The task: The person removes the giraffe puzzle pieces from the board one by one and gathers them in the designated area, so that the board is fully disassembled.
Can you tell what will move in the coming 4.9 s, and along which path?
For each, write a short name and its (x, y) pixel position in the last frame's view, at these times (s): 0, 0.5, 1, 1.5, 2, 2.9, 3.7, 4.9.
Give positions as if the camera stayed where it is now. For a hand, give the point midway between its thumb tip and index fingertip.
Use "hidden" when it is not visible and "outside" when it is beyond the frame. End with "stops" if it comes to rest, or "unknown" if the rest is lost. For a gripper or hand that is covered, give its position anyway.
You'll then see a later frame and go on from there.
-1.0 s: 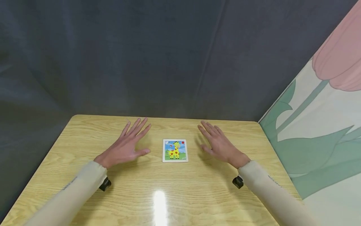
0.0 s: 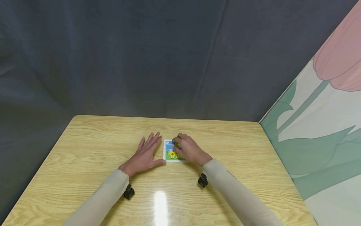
blue sky puzzle piece with white corner logo: (168, 144) (168, 144) (168, 144) (169, 145) (170, 145) (191, 141) (198, 143) hidden
right hand: (176, 145) (173, 145) (173, 146) (172, 145) (173, 143) (196, 138) (202, 140) (182, 145)

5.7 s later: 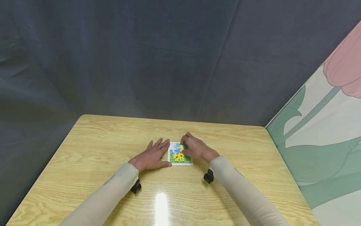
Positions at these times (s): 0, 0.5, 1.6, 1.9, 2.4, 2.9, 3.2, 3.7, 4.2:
giraffe head puzzle piece: (180, 148) (180, 147) (180, 147) (184, 146) (196, 143) (208, 144) (212, 145) stops
right hand: (185, 149) (184, 147) (185, 144) (190, 144) (203, 141) (214, 141) (218, 143) stops

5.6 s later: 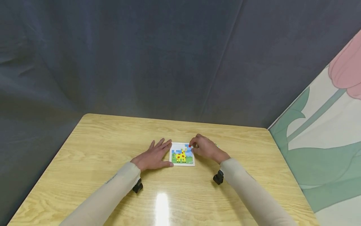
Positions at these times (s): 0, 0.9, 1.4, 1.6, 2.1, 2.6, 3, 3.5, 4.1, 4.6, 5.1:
blue sky puzzle piece with red dot: (188, 147) (188, 148) (188, 147) (188, 147) (191, 147) (203, 146) (216, 144) (224, 146) stops
right hand: (195, 149) (192, 149) (192, 148) (192, 146) (196, 143) (208, 142) (221, 140) (228, 143) stops

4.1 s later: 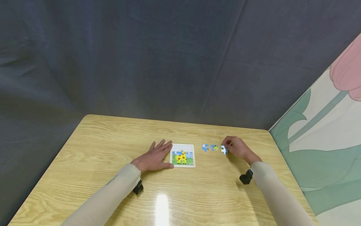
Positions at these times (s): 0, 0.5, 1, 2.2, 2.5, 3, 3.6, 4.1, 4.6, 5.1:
blue and green puzzle piece with giraffe rump: (175, 155) (175, 155) (175, 155) (175, 155) (175, 155) (175, 155) (176, 155) (176, 154) (183, 151) (197, 151)
right hand: (228, 146) (227, 146) (227, 145) (184, 154) (181, 155) (181, 156) (181, 151) (182, 151) (190, 148) (204, 148)

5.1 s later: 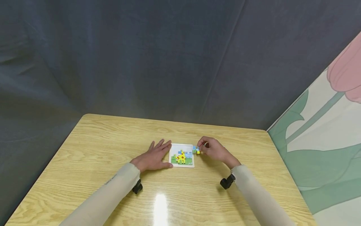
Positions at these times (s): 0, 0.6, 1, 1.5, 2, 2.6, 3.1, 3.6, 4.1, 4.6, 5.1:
blue and green puzzle piece with giraffe rump: (196, 151) (207, 153) (206, 155) stops
right hand: (203, 147) (213, 150) (213, 153) (211, 154) (209, 151) (197, 151) (185, 154) (185, 155) (185, 154) (186, 150) (187, 148)

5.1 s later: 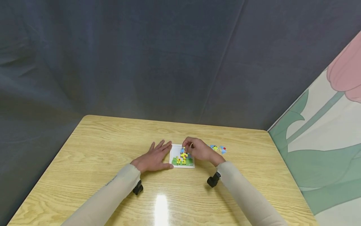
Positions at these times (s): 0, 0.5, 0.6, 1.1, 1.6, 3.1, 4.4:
yellow spotted giraffe body puzzle piece: (184, 153) (193, 154) (196, 155) (207, 155) (215, 157) (215, 157) hidden
right hand: (188, 148) (197, 149) (200, 149) (212, 149) (220, 151) (215, 151) (193, 157)

